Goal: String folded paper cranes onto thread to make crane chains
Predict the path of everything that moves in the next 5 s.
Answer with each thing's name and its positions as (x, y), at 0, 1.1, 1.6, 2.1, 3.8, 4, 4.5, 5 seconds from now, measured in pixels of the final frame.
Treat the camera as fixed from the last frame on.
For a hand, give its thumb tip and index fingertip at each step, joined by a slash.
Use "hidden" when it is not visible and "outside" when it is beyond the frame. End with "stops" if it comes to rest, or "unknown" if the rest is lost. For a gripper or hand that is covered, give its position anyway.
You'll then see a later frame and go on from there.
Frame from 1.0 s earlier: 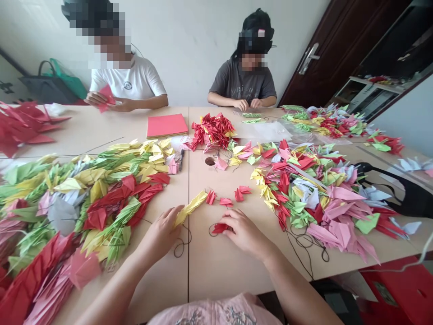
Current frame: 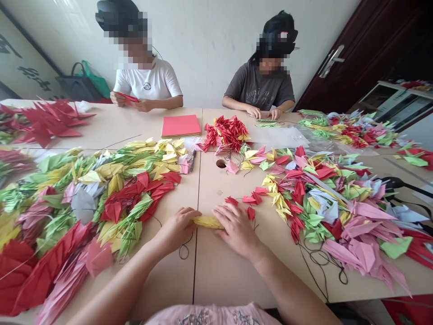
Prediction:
yellow paper crane chain: (208, 222) (207, 223) (208, 229) (212, 221) (210, 227) (213, 229) (214, 230) (207, 229)
left hand: (191, 223)/(202, 217) (194, 228)/(200, 219) (195, 231)/(205, 222) (196, 224)/(199, 213) (179, 204)/(177, 206) (179, 202)/(176, 206) (178, 206)/(173, 207) (175, 218)/(185, 211)
right hand: (216, 229)/(210, 212) (228, 231)/(214, 215) (220, 233)/(206, 217) (216, 227)/(214, 219) (232, 247)/(229, 226) (237, 245)/(231, 228) (243, 242)/(236, 228) (210, 238)/(208, 223)

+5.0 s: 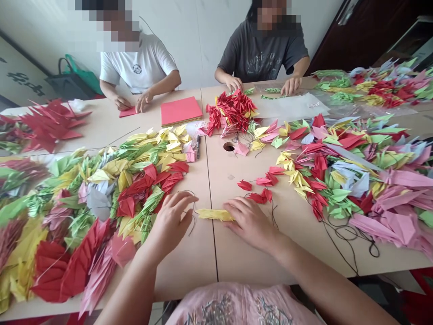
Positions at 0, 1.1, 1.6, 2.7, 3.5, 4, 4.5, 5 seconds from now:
yellow paper crane chain: (222, 215) (231, 214) (228, 212) (233, 213) (235, 215) stops
left hand: (188, 207)/(198, 199) (192, 208)/(195, 210) (189, 204)/(190, 204) (242, 220)/(245, 209) (239, 221)/(241, 209) (237, 220)/(239, 210) (239, 221)/(240, 211) (232, 219)/(236, 211)
right hand: (226, 223)/(222, 208) (210, 215)/(209, 208) (226, 218)/(223, 200) (255, 223)/(253, 211) (255, 228)/(255, 213) (253, 228)/(253, 214) (254, 226)/(252, 215) (243, 224)/(243, 214)

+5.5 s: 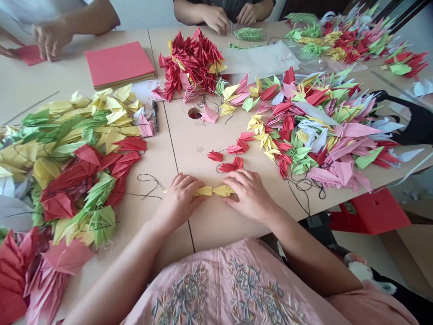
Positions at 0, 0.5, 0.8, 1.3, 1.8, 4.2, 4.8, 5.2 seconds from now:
yellow paper crane chain: (206, 190) (206, 191) (204, 192) (202, 193) (198, 192) (204, 179) (199, 186) (201, 186)
left hand: (204, 194)/(206, 186) (197, 193)/(199, 185) (198, 196)/(200, 185) (193, 196)/(195, 189) (193, 197)/(195, 187) (152, 166)/(150, 162) (205, 192)/(210, 182) (208, 194)/(210, 180)
right hand: (221, 196)/(220, 185) (218, 194)/(217, 188) (204, 199)/(204, 188) (204, 198)/(204, 188) (198, 199)/(200, 188) (235, 194)/(231, 182) (222, 195)/(216, 186) (228, 196)/(224, 188)

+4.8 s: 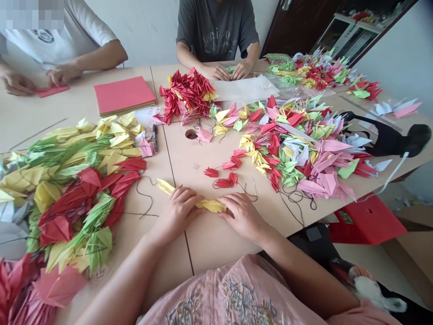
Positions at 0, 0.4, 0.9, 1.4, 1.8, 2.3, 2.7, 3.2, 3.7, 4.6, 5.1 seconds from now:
yellow paper crane chain: (198, 202) (199, 202) (201, 204) (198, 205) (200, 204) (200, 205) (195, 205) (197, 207) (204, 206) (209, 206) (204, 208)
left hand: (203, 208)/(208, 198) (206, 210)/(208, 196) (205, 208)/(207, 200) (195, 209)/(199, 197) (196, 206)/(199, 200) (194, 206)/(197, 200) (185, 206)/(189, 198) (190, 207)/(195, 201) (191, 208)/(193, 197) (189, 207)/(190, 202) (182, 209)/(184, 203)
right hand: (219, 210)/(213, 201) (226, 211)/(221, 203) (232, 212)/(224, 205) (203, 214)/(204, 202) (223, 213)/(221, 204) (214, 210)/(214, 204) (199, 215)/(202, 204) (198, 213)/(201, 205) (214, 213)/(213, 203) (215, 210)/(215, 205) (197, 209)/(197, 204)

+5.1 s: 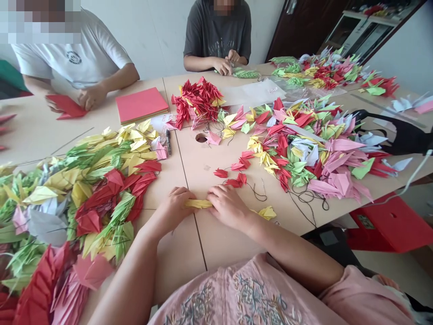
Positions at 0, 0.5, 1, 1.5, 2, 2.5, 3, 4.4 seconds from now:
yellow paper crane chain: (215, 206) (216, 205) (217, 204) (218, 204) (219, 205) (226, 204) (228, 204) (211, 195)
left hand: (194, 207)/(196, 201) (199, 207)/(201, 199) (198, 206)/(202, 200) (200, 203)/(203, 200) (199, 200)/(199, 204) (200, 200)/(201, 204) (202, 204)/(203, 206) (150, 177)/(151, 177)
right hand: (208, 207)/(208, 202) (207, 210)/(208, 202) (209, 209)/(209, 200) (214, 207)/(213, 202) (213, 207)/(212, 203) (210, 210)/(210, 202) (213, 208)/(215, 203) (254, 214)/(249, 202)

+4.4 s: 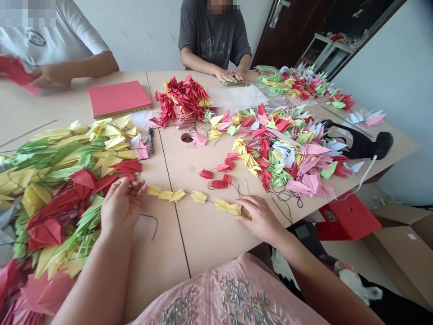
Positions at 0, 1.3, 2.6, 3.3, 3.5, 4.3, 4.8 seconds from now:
yellow paper crane chain: (196, 197) (196, 199) (197, 197) (197, 198) (197, 198) (204, 204) (201, 204)
left hand: (128, 179)/(129, 179) (124, 181)/(121, 180) (124, 180)/(121, 179) (123, 181)/(119, 181) (124, 181)/(120, 181) (126, 179)/(121, 182) (151, 190)/(153, 180)
right hand: (238, 214)/(234, 203) (252, 217)/(249, 209) (258, 217)/(250, 207) (267, 216)/(256, 208) (260, 216)/(253, 204) (239, 214)/(236, 206) (233, 211)/(232, 205)

